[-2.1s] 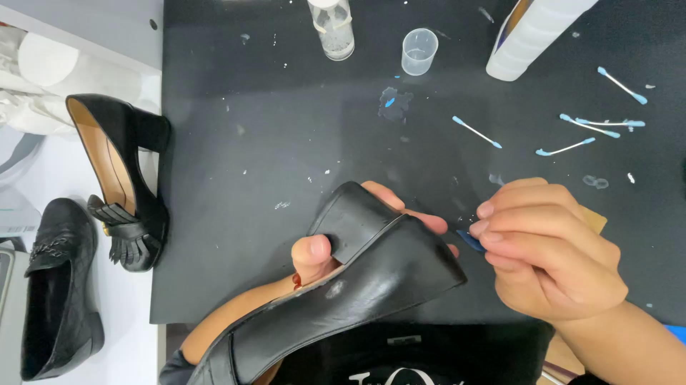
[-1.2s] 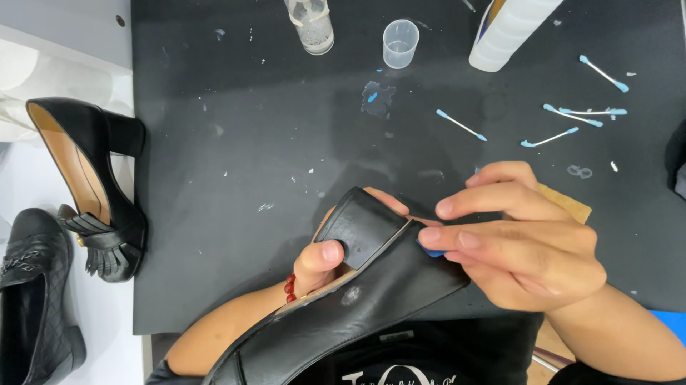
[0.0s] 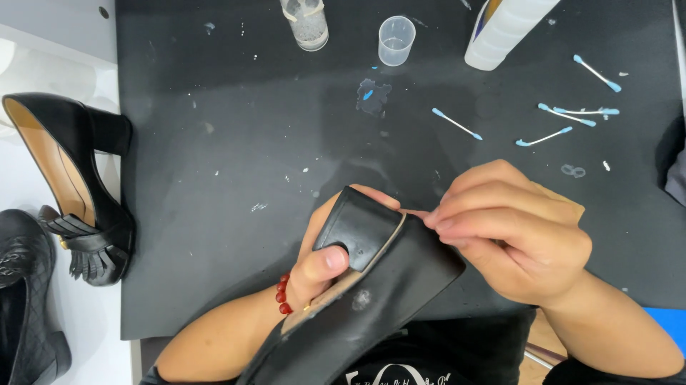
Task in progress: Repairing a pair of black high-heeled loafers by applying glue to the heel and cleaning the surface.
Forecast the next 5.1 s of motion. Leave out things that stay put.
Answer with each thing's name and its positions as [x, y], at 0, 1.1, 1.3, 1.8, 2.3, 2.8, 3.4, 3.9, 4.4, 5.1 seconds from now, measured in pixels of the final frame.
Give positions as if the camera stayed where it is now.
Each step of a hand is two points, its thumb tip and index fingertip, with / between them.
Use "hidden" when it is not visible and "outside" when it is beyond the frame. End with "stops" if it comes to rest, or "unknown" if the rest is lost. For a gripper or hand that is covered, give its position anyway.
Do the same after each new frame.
black high-heeled fringed loafer: [352, 305] [333, 276] [337, 278] [335, 284] [332, 275] [357, 282] [378, 298] [378, 301] [366, 294] [381, 298]
small blue sandpaper piece: hidden [422, 217] [417, 223] [437, 151] [461, 133] [449, 183] [431, 258] [432, 257] [423, 251] [437, 239]
left hand: [336, 254]/[392, 205] [314, 215]/[326, 140] [319, 219]/[324, 145] [319, 230]/[324, 148] [312, 261]/[301, 153] [358, 256]/[352, 168] [375, 302]/[373, 202] [370, 308]/[375, 213] [357, 279]/[371, 184] [378, 309]/[369, 216]
right hand: [442, 230]/[446, 218] [435, 218]/[431, 202] [427, 235]/[421, 219] [454, 145]/[446, 152] [476, 129]/[464, 122] [466, 144]/[463, 140] [445, 256]/[452, 250] [451, 258]/[454, 254] [438, 264]/[447, 252] [438, 266]/[451, 243]

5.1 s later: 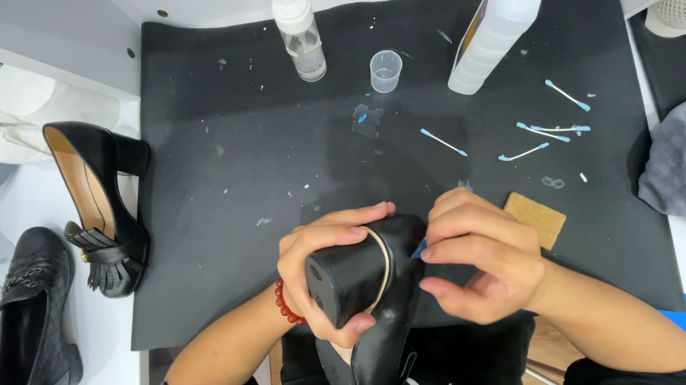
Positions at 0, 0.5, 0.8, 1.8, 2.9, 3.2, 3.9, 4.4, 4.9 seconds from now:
black high-heeled fringed loafer: [370, 305] [367, 298] [368, 297] [370, 305] [377, 306] [371, 306] [350, 313] [348, 311] [365, 296]
small blue sandpaper piece: [419, 249] [405, 253] [404, 248] [410, 263] [403, 250] [401, 264] [403, 263] [390, 271] [401, 260]
left hand: [369, 317]/[358, 229] [369, 305]/[352, 221] [372, 308]/[353, 224] [363, 331]/[351, 235] [370, 325]/[360, 237] [362, 325]/[356, 232] [320, 316]/[337, 224] [331, 287]/[344, 204] [373, 253]/[342, 188]
right hand: [422, 275]/[430, 252] [429, 256]/[413, 247] [428, 247]/[413, 237] [432, 272]/[420, 261] [429, 252]/[415, 243] [426, 267]/[412, 261] [428, 256]/[414, 254] [416, 270]/[399, 266] [417, 261]/[388, 251]

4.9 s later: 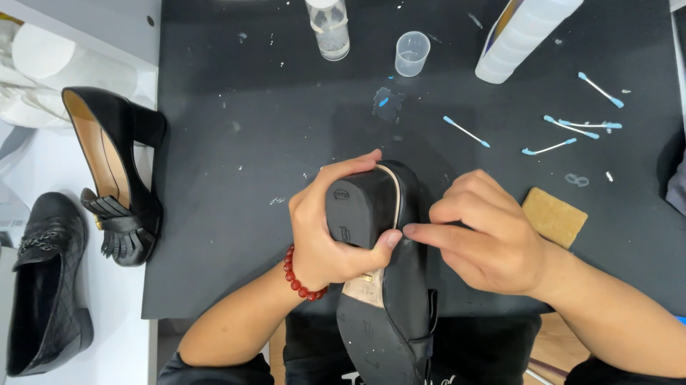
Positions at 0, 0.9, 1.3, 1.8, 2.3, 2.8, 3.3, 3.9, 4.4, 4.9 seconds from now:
black high-heeled fringed loafer: [386, 273] [359, 211] [353, 201] [343, 197] [348, 190] [372, 201] [442, 294] [432, 271] [414, 255] [400, 249]
small blue sandpaper piece: [424, 240] [442, 224] [451, 218] [465, 228] [478, 238] [490, 246] [612, 171] [450, 106] [427, 150] [437, 182]
left hand: [396, 231]/[369, 162] [344, 178]/[284, 138] [341, 196]/[264, 143] [305, 191]/[245, 131] [311, 153]/[262, 125] [368, 212]/[260, 167] [355, 315]/[326, 231] [436, 278]/[411, 158] [413, 256]/[392, 162] [396, 247]/[382, 165]
right hand: [440, 242]/[412, 229] [450, 209]/[448, 217] [460, 204]/[456, 210] outside outside [505, 252]/[523, 232] [641, 183]/[685, 145] [464, 106]/[474, 58] [444, 146]/[441, 143] [475, 244]/[477, 239]

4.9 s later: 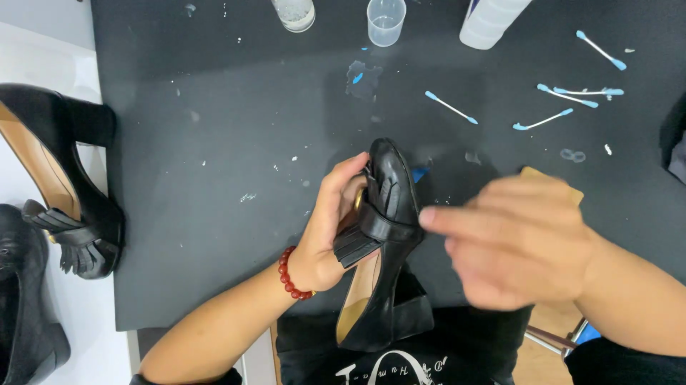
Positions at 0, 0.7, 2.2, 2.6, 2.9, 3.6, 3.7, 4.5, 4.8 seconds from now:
black high-heeled fringed loafer: [383, 246] [382, 249] [367, 214] [366, 217] [365, 216] [357, 212] [355, 212] [354, 208] [352, 207]
small blue sandpaper piece: [419, 174] [419, 174] hidden [409, 220] [408, 214] [424, 199] [418, 195] [404, 214] hidden
left hand: [379, 244]/[360, 158] [383, 246]/[353, 158] [385, 249]/[326, 156] [389, 253]/[328, 167] [393, 253]/[330, 161] [403, 284]/[297, 152] [401, 271]/[300, 151] [398, 253]/[304, 144] [392, 250]/[302, 147]
right hand: [458, 240]/[460, 236] [447, 186]/[450, 168] [420, 201]/[427, 189] [419, 223]/[425, 211] [415, 216]/[424, 204] [419, 207]/[429, 188] [425, 201]/[434, 188] [407, 203]/[408, 196] [403, 205]/[407, 202]

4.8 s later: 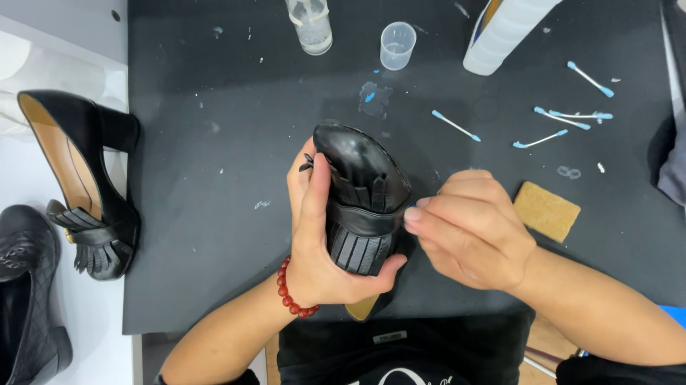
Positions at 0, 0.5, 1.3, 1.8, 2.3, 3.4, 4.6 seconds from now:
small blue sandpaper piece: hidden hidden [407, 225] [453, 174] [445, 177] [406, 214] [405, 214]
left hand: [398, 257]/[319, 155] [402, 257]/[322, 152] [403, 254]/[323, 159] [385, 240]/[296, 145] [386, 240]/[298, 148] [397, 255]/[312, 152] [397, 256]/[315, 154]
right hand: [411, 213]/[415, 209] [411, 216]/[417, 207] [412, 219]/[417, 212] [472, 187]/[457, 183] [471, 186]/[457, 177] [418, 202]/[412, 204] [409, 211]/[415, 204]

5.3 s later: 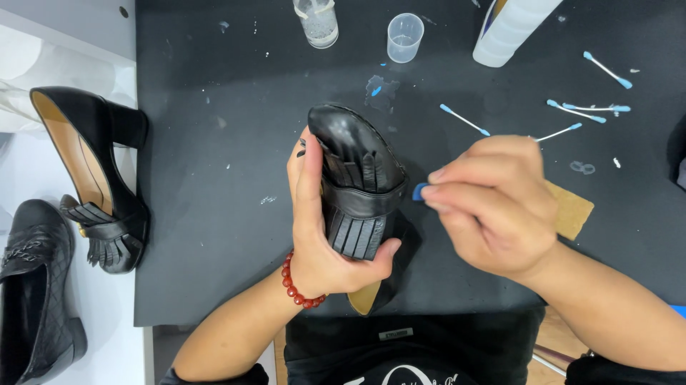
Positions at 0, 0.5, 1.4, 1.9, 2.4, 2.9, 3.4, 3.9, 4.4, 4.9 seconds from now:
black high-heeled fringed loafer: [359, 203] [369, 210] [430, 251] [431, 267] [447, 257] [418, 264] [412, 252] [413, 258] [421, 258] [442, 269]
small blue sandpaper piece: [419, 192] [408, 215] [512, 264] [528, 190] [503, 201] [477, 212] [474, 211] [473, 212] [493, 188] [493, 200]
left hand: [394, 241]/[305, 143] [404, 250]/[318, 148] [459, 305]/[388, 223] [432, 230]/[428, 168] [436, 234]/[455, 195] [425, 219]/[460, 183] [423, 209]/[463, 175] [422, 218]/[461, 184] [426, 231]/[458, 192] [458, 236]/[480, 181]
right hand: [432, 192]/[434, 188] [419, 205]/[420, 205] [515, 266]/[534, 251] [547, 189]/[556, 180] [658, 138]/[652, 120] [492, 220]/[503, 213] [486, 225]/[499, 206] [487, 233]/[498, 206] [502, 198]/[532, 183] [503, 218]/[514, 193]

